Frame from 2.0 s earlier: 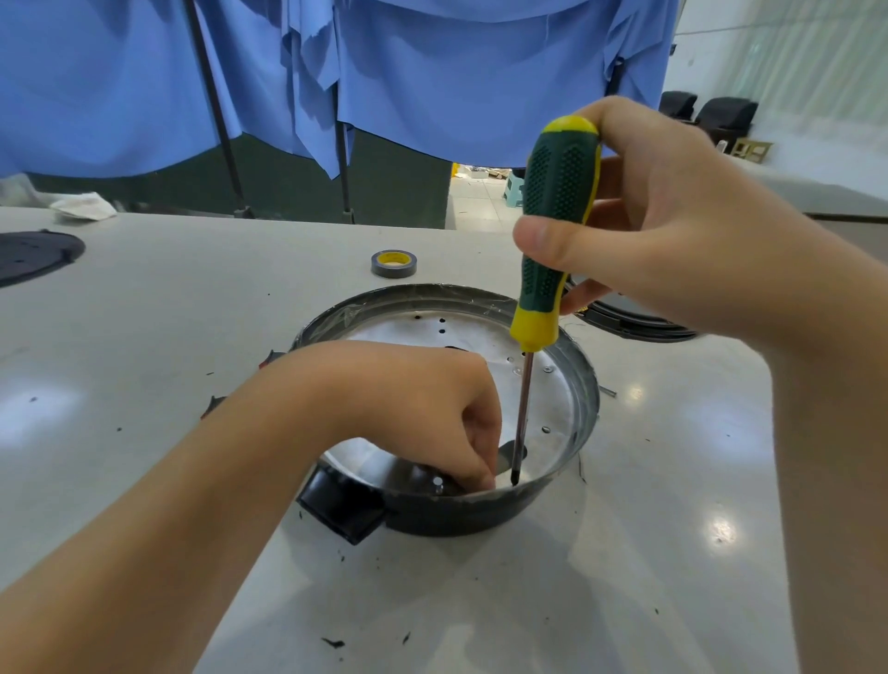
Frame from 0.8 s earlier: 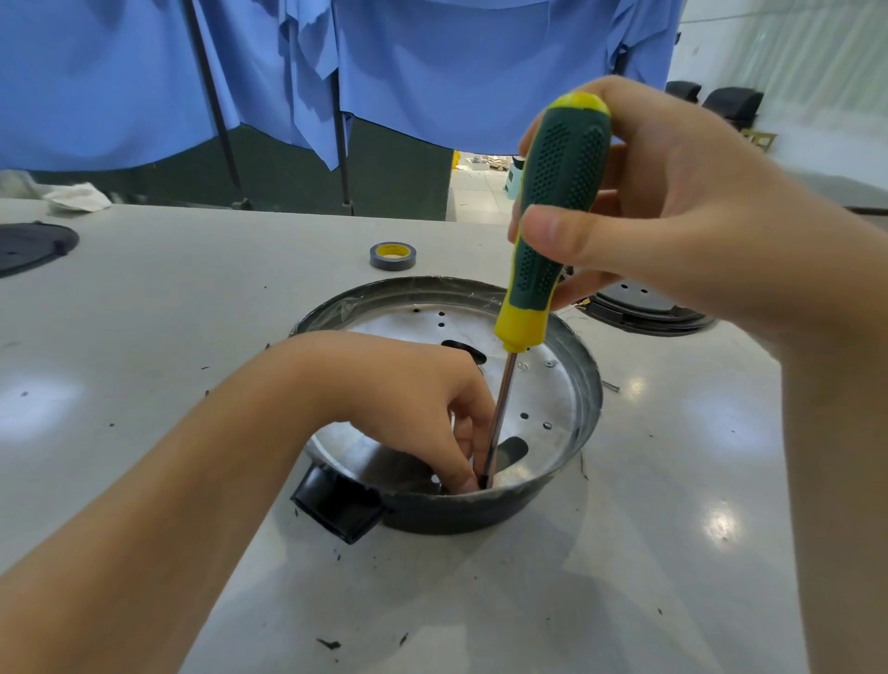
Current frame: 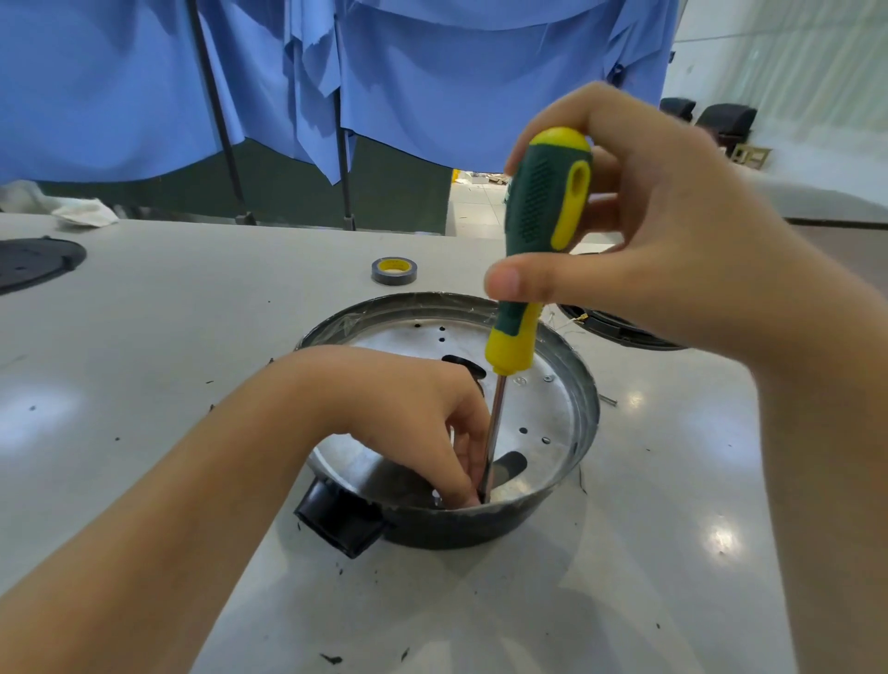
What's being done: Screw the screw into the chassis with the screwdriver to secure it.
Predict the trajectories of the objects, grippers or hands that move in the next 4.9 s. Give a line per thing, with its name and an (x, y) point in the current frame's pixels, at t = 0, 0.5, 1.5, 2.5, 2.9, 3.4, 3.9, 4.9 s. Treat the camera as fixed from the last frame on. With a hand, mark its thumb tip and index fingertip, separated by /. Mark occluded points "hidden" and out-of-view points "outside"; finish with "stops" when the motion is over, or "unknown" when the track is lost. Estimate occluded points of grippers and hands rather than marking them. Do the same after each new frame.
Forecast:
green and yellow screwdriver: (519, 317) (512, 324) (539, 326) (519, 323) stops
left hand: (485, 501)/(480, 494) (525, 454)/(524, 444) (545, 310)/(523, 274) (564, 295)/(541, 246) (575, 322)/(568, 257) (545, 292)/(545, 261) (544, 315)/(569, 249) (598, 335)/(555, 262)
right hand: (469, 273)/(502, 180) (466, 253)/(517, 197) (553, 129)/(488, 109) (498, 151)/(482, 135) (510, 189)/(496, 125) (496, 152)/(463, 140) (501, 199)/(529, 139) (464, 199)/(549, 149)

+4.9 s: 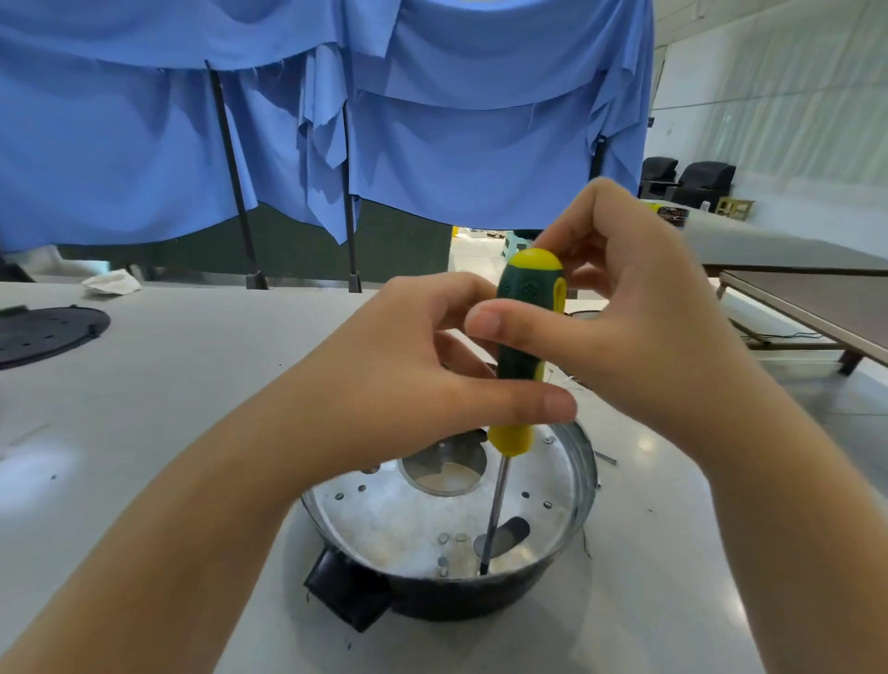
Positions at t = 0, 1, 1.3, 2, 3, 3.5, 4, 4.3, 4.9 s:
left hand: (580, 422)/(541, 354) (550, 367)/(541, 309) (605, 382)/(557, 328) (563, 398)/(532, 344) (522, 388)/(537, 303) (514, 388)/(527, 291) (522, 394)/(529, 293) (548, 402)/(548, 292) (508, 396)/(528, 272)
right hand: (461, 314)/(530, 265) (531, 259)/(488, 247) (498, 313)/(507, 255) (472, 298)/(511, 269) (512, 299)/(487, 247) (517, 277)/(482, 247) (503, 264)/(492, 252) (519, 303)/(495, 253) (540, 311)/(485, 246)

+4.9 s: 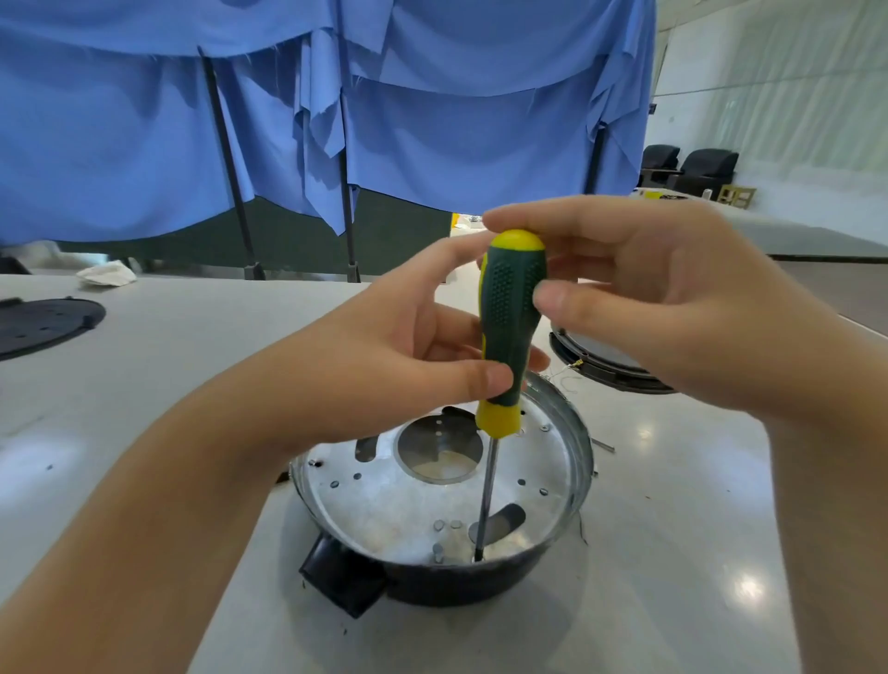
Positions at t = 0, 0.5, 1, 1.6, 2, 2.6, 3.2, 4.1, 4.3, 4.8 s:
left hand: (502, 382)/(522, 256) (546, 418)/(531, 260) (494, 561)/(515, 492) (474, 573)/(488, 521) (472, 530)/(484, 479) (442, 530)/(439, 410) stops
right hand: (533, 294)/(476, 228) (485, 306)/(503, 247) (492, 290)/(486, 248) (472, 316)/(507, 255) (506, 283)/(470, 232) (484, 324)/(498, 259) (511, 273)/(453, 244) (491, 281)/(502, 260) (514, 280)/(464, 244) (512, 306)/(481, 266)

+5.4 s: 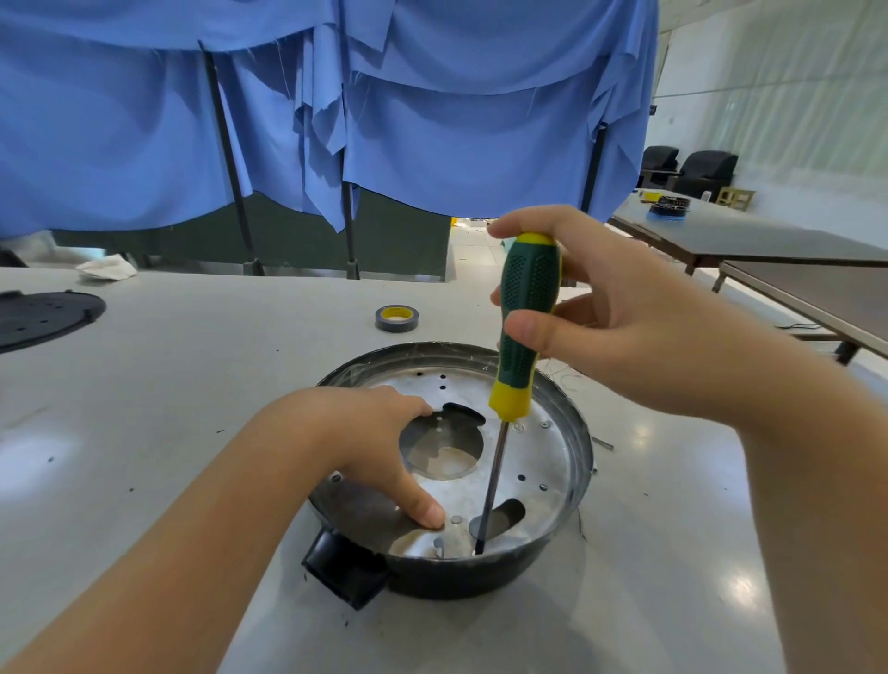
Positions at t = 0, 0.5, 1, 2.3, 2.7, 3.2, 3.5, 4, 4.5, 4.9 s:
green and yellow screwdriver: (512, 389) (655, 350) (658, 457) (662, 472) stops
round black and metal chassis: (445, 467) (444, 469) (443, 468) (452, 470) (491, 485) (473, 451) (441, 401) (449, 441) (455, 458) (455, 457)
left hand: (442, 523)/(436, 405) (441, 525)/(438, 406) (444, 525)/(440, 405) (418, 391)/(408, 333) (415, 369)/(406, 348) (367, 328)/(363, 357) (319, 333)/(332, 332) (312, 393)/(346, 362) (328, 431)/(347, 387) (381, 411)/(374, 352)
right hand: (496, 323)/(476, 237) (589, 248)/(609, 210) (588, 399)/(593, 377) (571, 411)/(566, 420) (552, 366)/(546, 375) (536, 347)/(542, 355) (545, 341)/(546, 344) (571, 391)/(553, 390) (560, 395)/(552, 392) (594, 422)/(577, 418)

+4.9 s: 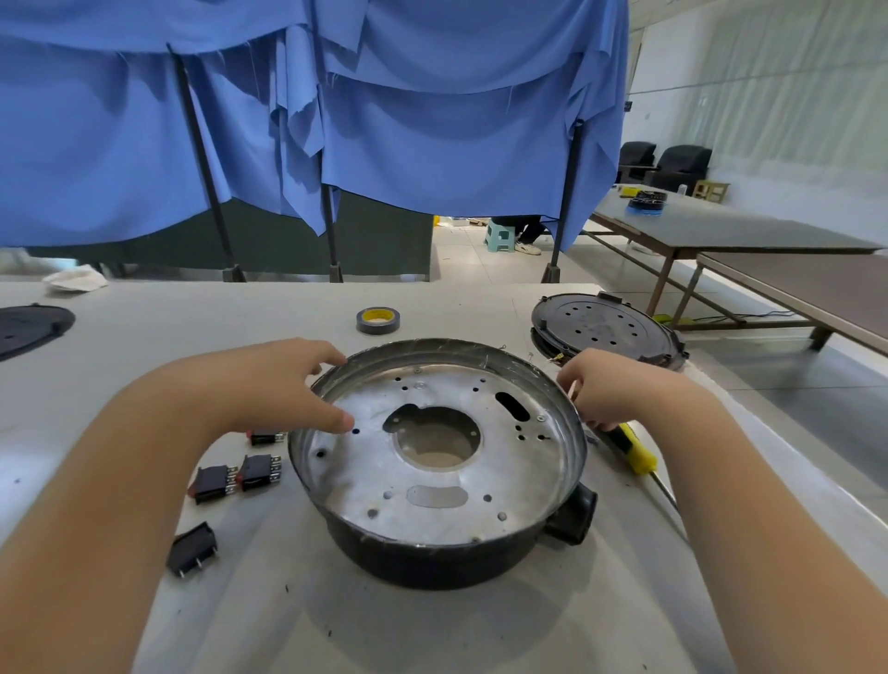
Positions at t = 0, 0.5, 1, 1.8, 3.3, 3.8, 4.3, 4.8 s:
green and yellow screwdriver: (644, 463) (644, 463) (644, 463) (644, 463) (644, 463) (644, 463) (643, 462) (631, 448)
silver screw: hidden hidden (548, 369) (485, 503) (478, 536) (486, 538) (494, 527) (502, 517)
left hand: (361, 414)/(352, 355) (497, 475)/(503, 447) (508, 520)/(474, 499) (491, 520)/(467, 510) (480, 541)/(493, 529) (495, 538)/(505, 537) (502, 541)/(487, 534) (513, 524)/(462, 527)
right hand: (576, 416)/(560, 413) (584, 425)/(571, 423) (556, 357)/(548, 367) (493, 472)/(473, 492) (523, 445)/(531, 438) (579, 403)/(597, 401) (585, 437)/(601, 392) (581, 401)/(591, 397)

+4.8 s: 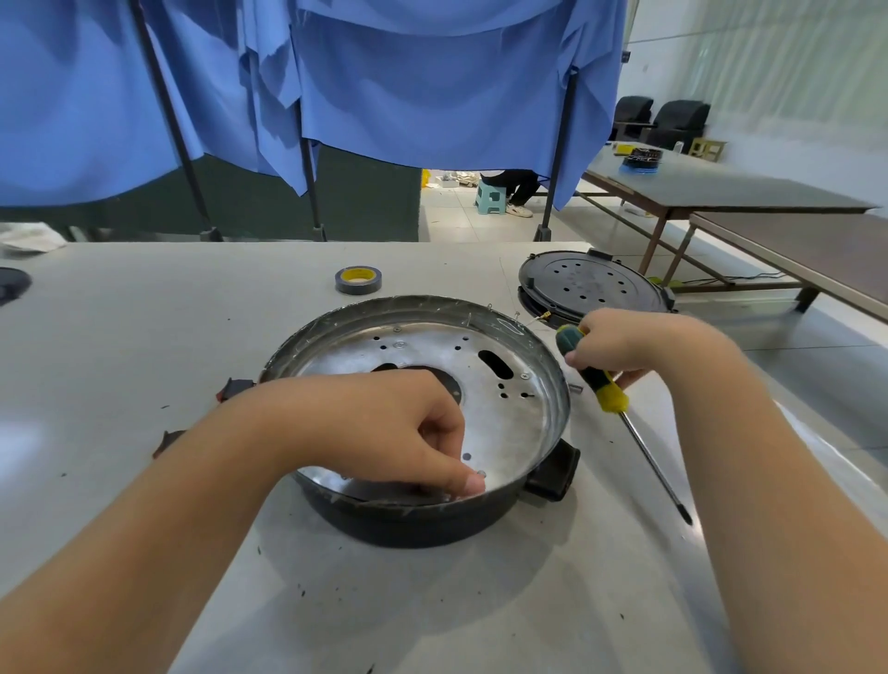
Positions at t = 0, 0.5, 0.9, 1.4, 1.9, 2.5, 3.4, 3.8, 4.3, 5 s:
green and yellow screwdriver: (616, 404) (536, 394) (533, 417) (518, 410) (514, 408) (514, 407) (514, 409) (514, 408) (511, 408) (510, 393)
silver screw: (480, 475) (472, 486) (465, 494) hidden hidden hidden hidden hidden hidden (457, 489)
left hand: (490, 482)/(439, 486) (478, 484)/(469, 487) (469, 490)/(470, 495) (477, 490)/(458, 489) (470, 490)/(475, 496) (469, 486)/(469, 493) (471, 497)/(470, 502) (473, 490)/(472, 496) (475, 491)/(474, 497) (486, 419)/(468, 443)
right hand: (566, 359)/(577, 355) (465, 336)/(456, 303) (454, 377)/(456, 356) (451, 364)/(454, 342) (445, 362)/(449, 339) (445, 361)/(448, 339) (444, 364)/(449, 342) (444, 364)/(448, 343) (443, 363)/(451, 346) (450, 328)/(447, 313)

